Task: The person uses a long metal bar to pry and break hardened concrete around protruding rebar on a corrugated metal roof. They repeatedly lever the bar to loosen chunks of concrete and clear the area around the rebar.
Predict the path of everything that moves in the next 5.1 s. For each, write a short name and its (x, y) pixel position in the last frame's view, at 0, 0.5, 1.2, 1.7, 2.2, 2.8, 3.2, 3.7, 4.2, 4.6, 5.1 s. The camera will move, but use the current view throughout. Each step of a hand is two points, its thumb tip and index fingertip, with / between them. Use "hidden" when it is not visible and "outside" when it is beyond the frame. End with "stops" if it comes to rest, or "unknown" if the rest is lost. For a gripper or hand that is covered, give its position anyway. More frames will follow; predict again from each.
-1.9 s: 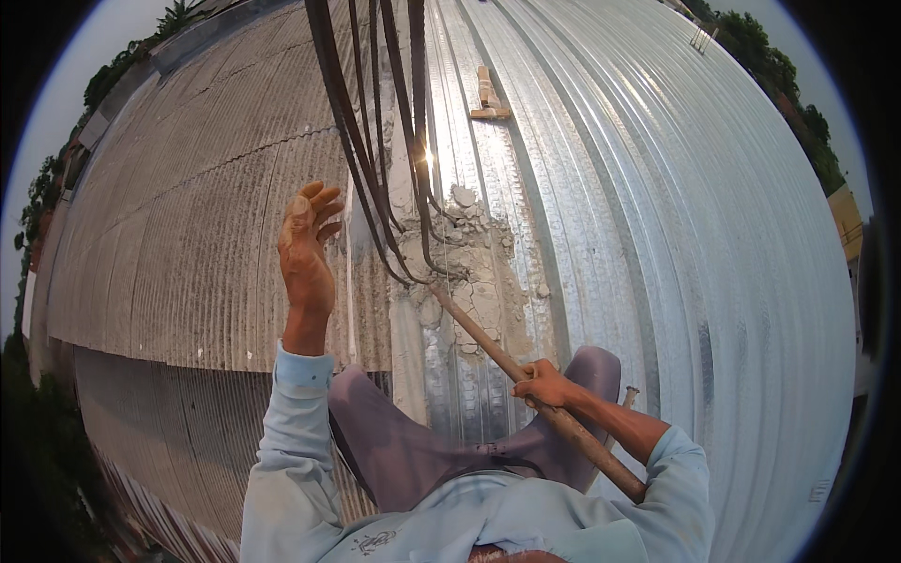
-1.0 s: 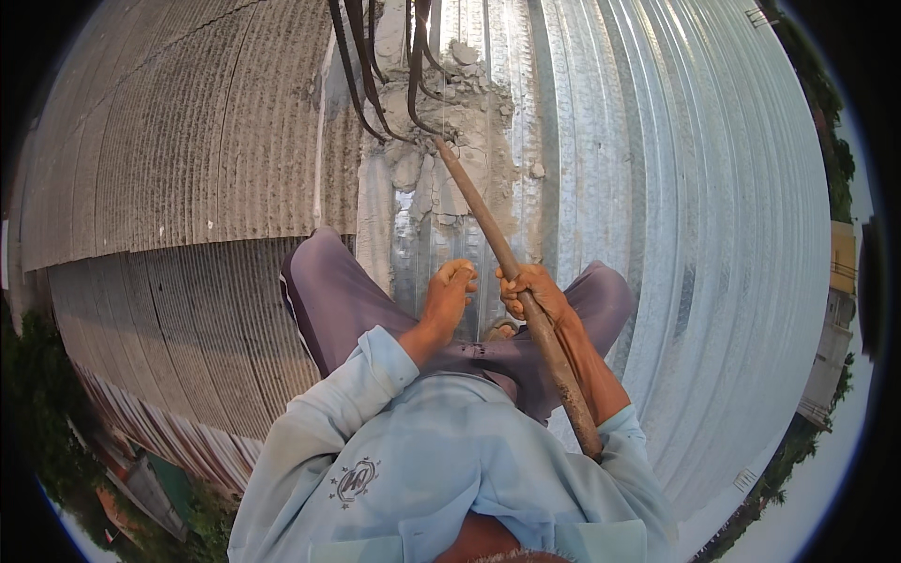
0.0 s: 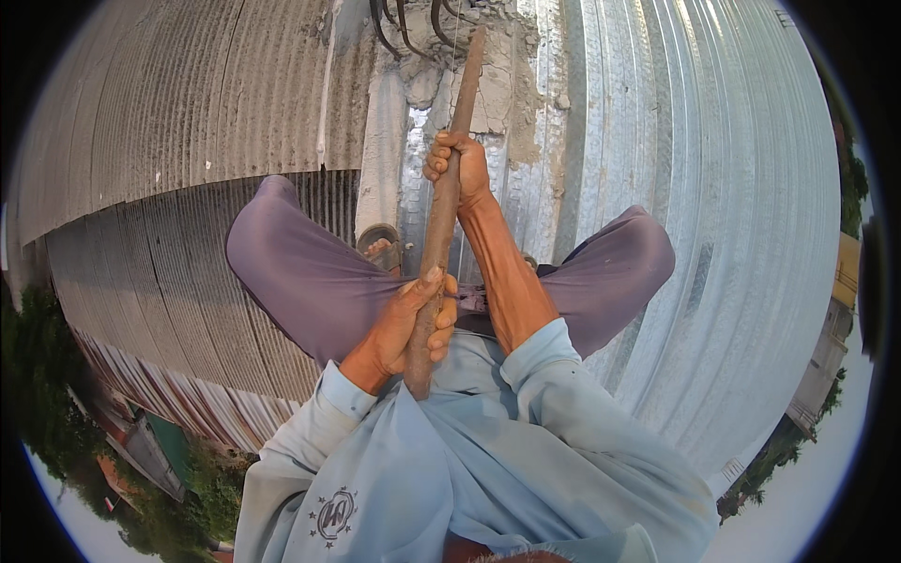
long rusty metal bar: (445, 211) (419, 217) (412, 218) (407, 214) (410, 194) (399, 194) (370, 160) (392, 164) (391, 121) (423, 204) (379, 206)
left hand: (434, 275)/(453, 296) (391, 337)/(410, 349) (372, 341)/(409, 346) (323, 325)/(378, 301) (388, 397)/(377, 387) (362, 378)/(362, 375) (299, 351)/(314, 360) (348, 409)/(335, 365) (273, 346)/(280, 314) (405, 392)/(381, 359) (306, 385)/(311, 332)
right hand: (442, 134)/(449, 144) (416, 163)/(421, 168) (408, 162)/(407, 182) (403, 154)/(406, 176) (405, 160)/(417, 176) (406, 152)/(415, 164) (396, 114)/(406, 125) (400, 121)/(405, 137) (390, 89)/(395, 104) (416, 138)/(421, 147) (380, 157)/(389, 164)

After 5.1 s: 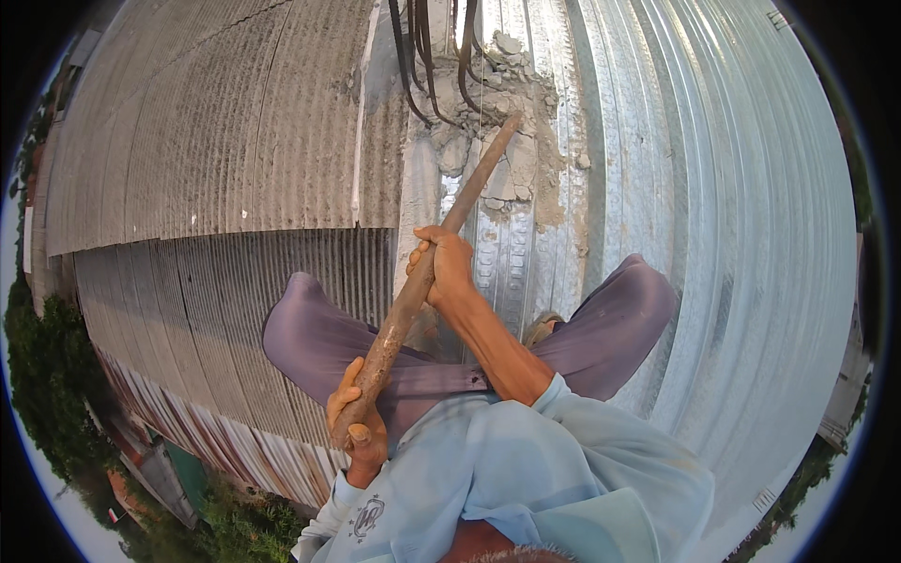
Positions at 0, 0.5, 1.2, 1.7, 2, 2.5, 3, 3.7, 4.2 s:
long rusty metal bar: (422, 279) (398, 293) (399, 283) (356, 256) (339, 231) (301, 181) (378, 248) (499, 271) (633, 300)
left hand: (356, 436)/(359, 389) (343, 489)/(323, 446) (381, 446)/(355, 403) (287, 433)/(300, 396) (259, 408)/(277, 396) (173, 281)/(189, 288) (322, 417)/(323, 391) (539, 429)/(519, 427) (704, 472)/(727, 451)
right hand: (421, 229)/(429, 236) (394, 273)/(407, 280) (396, 259)/(405, 263) (376, 215)/(383, 232) (370, 207)/(375, 218) (361, 143)/(362, 156) (392, 197)/(390, 211) (468, 182)/(460, 189) (597, 234)/(577, 237)

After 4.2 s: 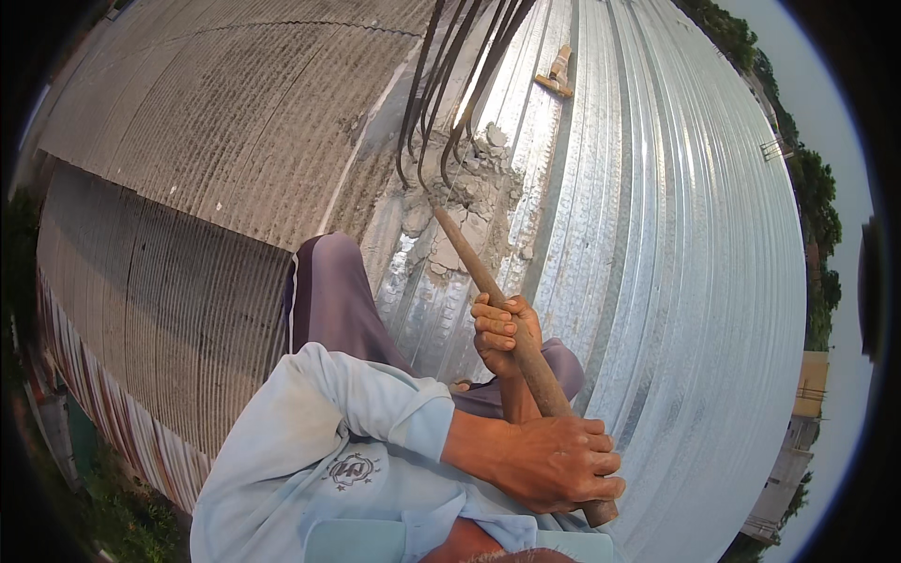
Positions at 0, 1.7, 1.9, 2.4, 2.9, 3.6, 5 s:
long rusty metal bar: (524, 345) (545, 367) (538, 358) (539, 350) (542, 339) stops
left hand: (582, 503)/(605, 483) (364, 248)/(355, 237) (377, 262)/(357, 257) (395, 372)/(389, 361) (444, 353)/(436, 355) (447, 404)/(422, 399) (565, 209)/(544, 215)
right hand: (511, 301)/(493, 298) (553, 372)/(560, 367) (548, 369)/(551, 367) (620, 400)/(618, 384) (656, 495)/(646, 494) (702, 449)/(698, 442) (754, 371)/(744, 368)

